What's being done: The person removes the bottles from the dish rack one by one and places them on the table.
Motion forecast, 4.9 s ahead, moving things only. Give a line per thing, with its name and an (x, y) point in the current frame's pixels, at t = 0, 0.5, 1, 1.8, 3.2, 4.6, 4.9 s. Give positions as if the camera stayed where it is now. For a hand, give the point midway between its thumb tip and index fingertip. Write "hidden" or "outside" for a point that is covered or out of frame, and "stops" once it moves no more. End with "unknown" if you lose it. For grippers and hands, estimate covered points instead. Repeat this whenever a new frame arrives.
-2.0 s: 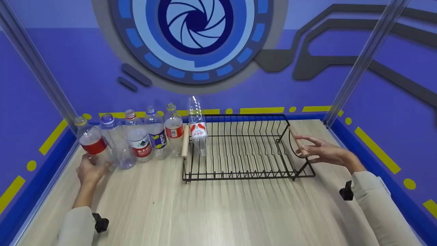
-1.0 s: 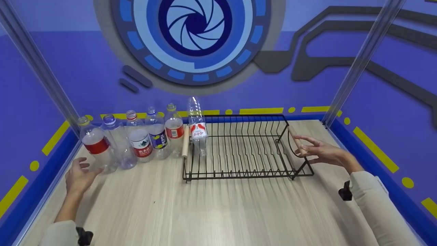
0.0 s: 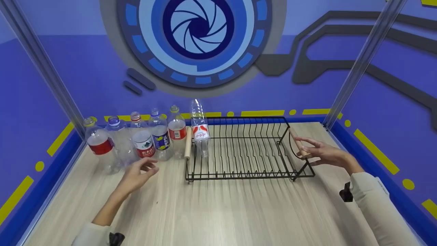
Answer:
clear water bottle with red and white label: (199, 129) (199, 129) (199, 129) (199, 129) (200, 128) (232, 126) (236, 135)
left hand: (161, 168) (188, 158) stops
right hand: (301, 146) (300, 146) (300, 146) (271, 122) (207, 137) (244, 135) (251, 143)

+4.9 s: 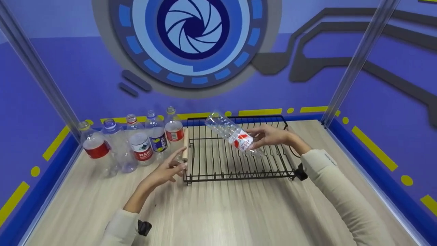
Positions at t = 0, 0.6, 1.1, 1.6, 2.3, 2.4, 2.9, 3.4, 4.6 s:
clear water bottle with red and white label: (234, 135) (234, 147) (237, 156) (237, 166) (229, 175) (230, 175) (230, 175) (227, 168) (170, 140)
left hand: (188, 158) (187, 158) (188, 158) (195, 152) (213, 177) (214, 177) (213, 179) (210, 173) (161, 156)
right hand: (249, 142) (252, 151) (254, 158) (254, 165) (247, 172) (247, 172) (247, 171) (262, 153) (296, 140)

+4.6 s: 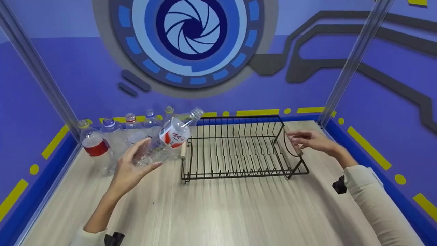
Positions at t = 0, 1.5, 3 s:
clear water bottle with red and white label: (168, 138) (51, 135) (74, 159)
left hand: (159, 153) (71, 153) (86, 171)

